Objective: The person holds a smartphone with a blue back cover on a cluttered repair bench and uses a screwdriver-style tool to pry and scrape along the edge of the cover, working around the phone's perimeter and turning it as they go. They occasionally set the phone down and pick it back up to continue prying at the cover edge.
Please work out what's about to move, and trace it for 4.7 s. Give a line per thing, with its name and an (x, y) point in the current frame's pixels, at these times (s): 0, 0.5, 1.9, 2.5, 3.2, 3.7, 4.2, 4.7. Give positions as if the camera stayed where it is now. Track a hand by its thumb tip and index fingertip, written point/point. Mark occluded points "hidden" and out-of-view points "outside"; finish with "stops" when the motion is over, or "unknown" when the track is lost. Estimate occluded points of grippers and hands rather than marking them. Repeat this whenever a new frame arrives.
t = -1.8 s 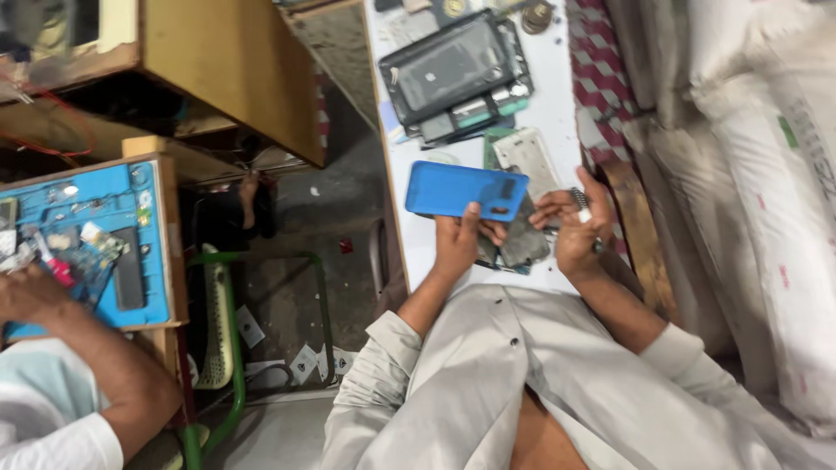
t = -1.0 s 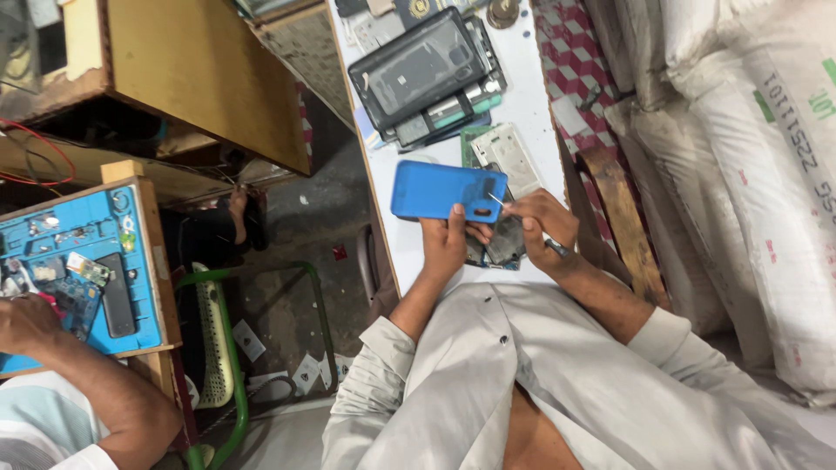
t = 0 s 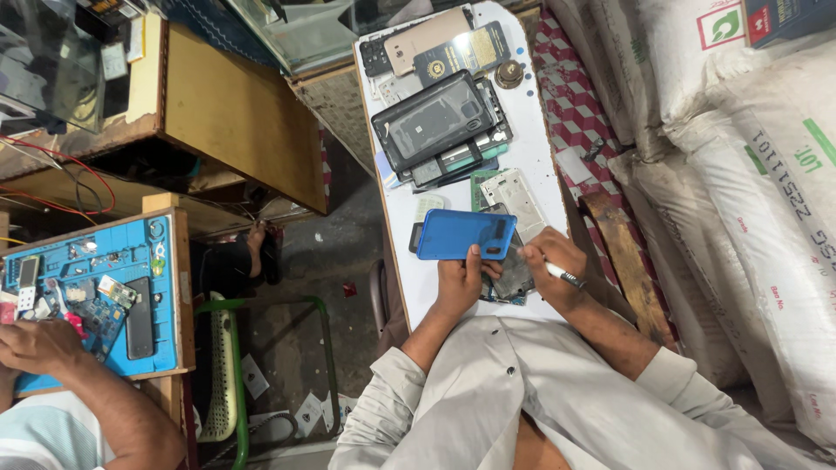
blue phone back cover: (466, 235) (474, 255) (443, 230) (442, 231) (436, 225) (419, 232) (393, 230) (377, 239)
black and white screwdriver: (550, 266) (566, 282) (529, 262) (528, 261) (518, 259) (509, 261) (466, 272) (456, 272)
left hand: (485, 224)/(504, 235) (492, 245)/(511, 258) (464, 216)/(486, 226) (461, 218)/(484, 230) (455, 210)/(479, 225) (438, 217)/(462, 231) (415, 212)/(442, 225) (409, 224)/(426, 238)
right hand: (516, 229)/(517, 239) (530, 242)/(534, 247) (479, 221)/(486, 223) (478, 218)/(486, 223) (466, 211)/(476, 214) (458, 207)/(458, 217) (411, 227)/(419, 228) (399, 232)/(404, 235)

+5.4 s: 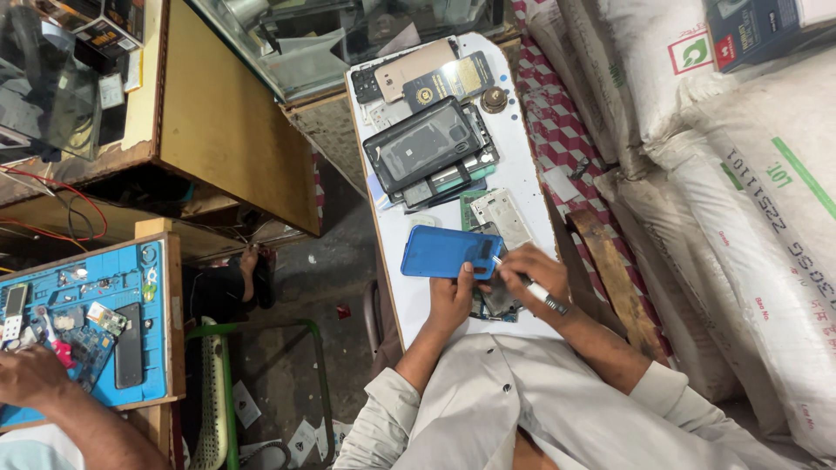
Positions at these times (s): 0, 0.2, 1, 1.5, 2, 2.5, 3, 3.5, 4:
blue phone back cover: (451, 253) (452, 249) (367, 266) (351, 282) (332, 307) (335, 314) (339, 315) (340, 309) (331, 309)
black and white screwdriver: (530, 285) (536, 280) (448, 318) (428, 342) (430, 387) (430, 422) (410, 434) (417, 429) (407, 427)
left hand: (478, 238)/(495, 240) (492, 241)/(495, 245) (404, 264)/(420, 272) (384, 271)/(395, 279) (364, 317)/(376, 313) (367, 329)/(372, 322) (368, 327)/(376, 326) (370, 329)/(378, 325) (359, 332)/(366, 324)
right hand: (485, 255)/(483, 250) (490, 252)/(482, 246) (406, 289)/(408, 282) (389, 301)/(388, 296) (377, 334)/(381, 339) (365, 354)/(373, 362) (353, 369)/(365, 379) (350, 359)/(365, 369) (338, 356)/(353, 365)

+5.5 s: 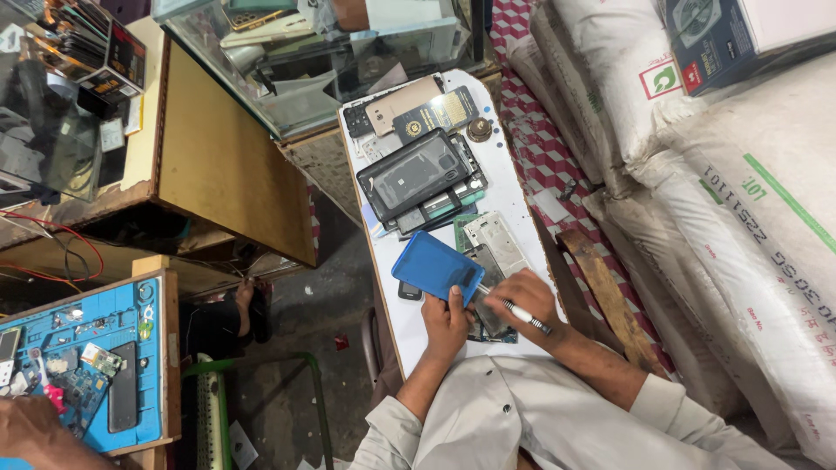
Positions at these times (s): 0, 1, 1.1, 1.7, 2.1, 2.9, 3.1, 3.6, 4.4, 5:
blue phone back cover: (438, 268) (435, 265) (436, 265) (442, 274) (441, 277) (439, 279) (437, 278) (439, 278) (432, 278) (425, 282)
black and white screwdriver: (515, 309) (507, 316) (513, 317) (514, 334) (528, 324) (512, 344) (522, 330) (509, 347) (515, 328) (516, 321)
left hand: (459, 274)/(459, 276) (451, 277)/(454, 275) (452, 281)/(453, 278) (455, 292)/(457, 285) (455, 294)/(457, 289) (453, 298)/(454, 291) (451, 298)/(453, 291) (452, 297)/(455, 290) (446, 295)/(449, 288) (445, 292)/(443, 280)
right hand: (470, 291)/(479, 283) (464, 304)/(468, 292) (472, 300)/(478, 290) (477, 316)/(485, 311) (487, 306)/(491, 301) (475, 325)/(483, 317) (480, 308)/(485, 305) (469, 327)/(480, 319) (475, 309)/(480, 308) (476, 297)/(480, 297)

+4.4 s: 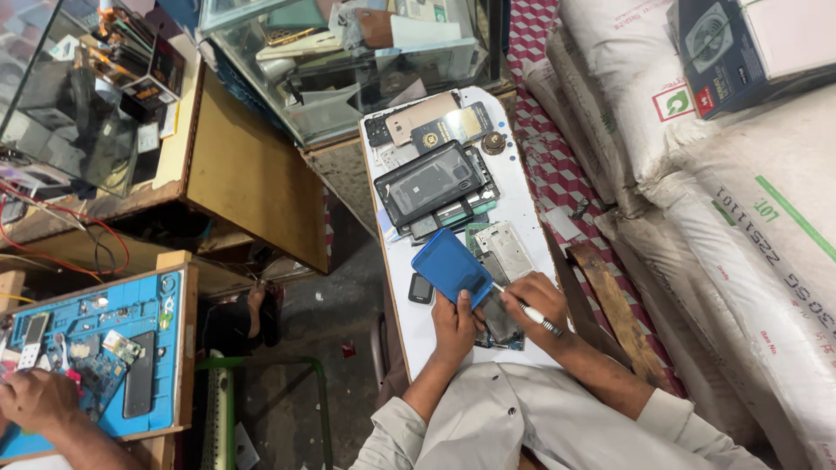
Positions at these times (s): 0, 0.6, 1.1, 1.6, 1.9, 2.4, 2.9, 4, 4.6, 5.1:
blue phone back cover: (452, 268) (446, 269) (422, 264) (435, 267) (441, 267) (447, 264) (445, 261) stops
black and white screwdriver: (528, 309) (529, 302) (497, 305) (507, 303) (512, 301) (514, 296) (504, 307) (503, 305) (507, 305) (511, 299)
left hand: (464, 283)/(467, 277) (464, 277)/(462, 268) (445, 261)/(442, 257) (455, 268)/(454, 266) (459, 267)/(459, 267) (462, 270)/(463, 267) (460, 273)/(461, 274) stops
right hand: (491, 292)/(497, 290) (493, 280)/(497, 280) (460, 292)/(467, 278) (473, 283)/(478, 277) (476, 279)/(483, 279) (477, 278)/(484, 279) (474, 285)/(481, 285) (468, 282)/(475, 280) (470, 281)/(477, 281) (473, 277)/(480, 276)

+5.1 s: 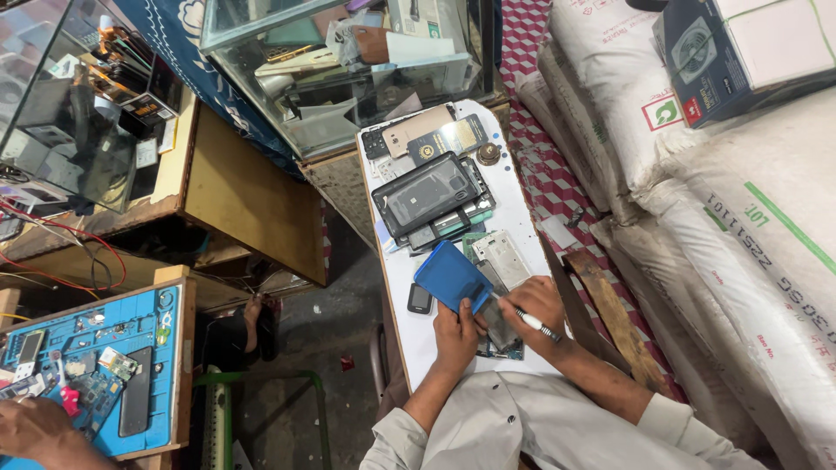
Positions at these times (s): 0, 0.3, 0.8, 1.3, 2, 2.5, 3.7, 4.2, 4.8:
blue phone back cover: (452, 277) (452, 277) (449, 279) (448, 283) (434, 286) (440, 289) stops
black and white screwdriver: (526, 317) (512, 334) (519, 320) (523, 323) (509, 322) (510, 325) (513, 323) stops
right hand: (488, 296)/(495, 296) (477, 313)/(486, 310) (485, 302)/(492, 301) (483, 310)/(493, 311) (472, 305)/(479, 291) (477, 306)/(484, 298) (475, 306)/(482, 301) (475, 302)/(481, 294) (479, 302)/(484, 294)

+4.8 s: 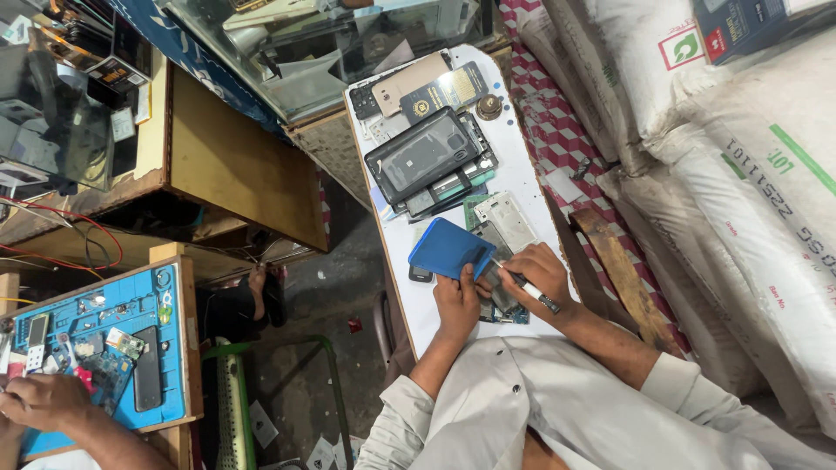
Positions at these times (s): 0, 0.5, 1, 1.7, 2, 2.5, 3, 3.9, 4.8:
blue phone back cover: (452, 251) (447, 247) (446, 245) (449, 247) (449, 247) (441, 239) stops
black and white screwdriver: (526, 286) (512, 295) (513, 287) (512, 296) (522, 289) (507, 280) (493, 288) (496, 285) (494, 292)
left hand: (471, 253)/(470, 249) (468, 252)/(465, 252) (464, 254)/(461, 250) (469, 254)/(464, 252) (470, 253)/(467, 251) (458, 249)/(452, 244) stops
right hand: (489, 269)/(493, 261) (475, 275)/(481, 270) (474, 266)/(478, 262) (472, 276)/(479, 269) (483, 269)/(490, 262) (471, 261)/(475, 257) (463, 270)/(467, 264) (462, 264)/(468, 262) (460, 271)/(465, 267)

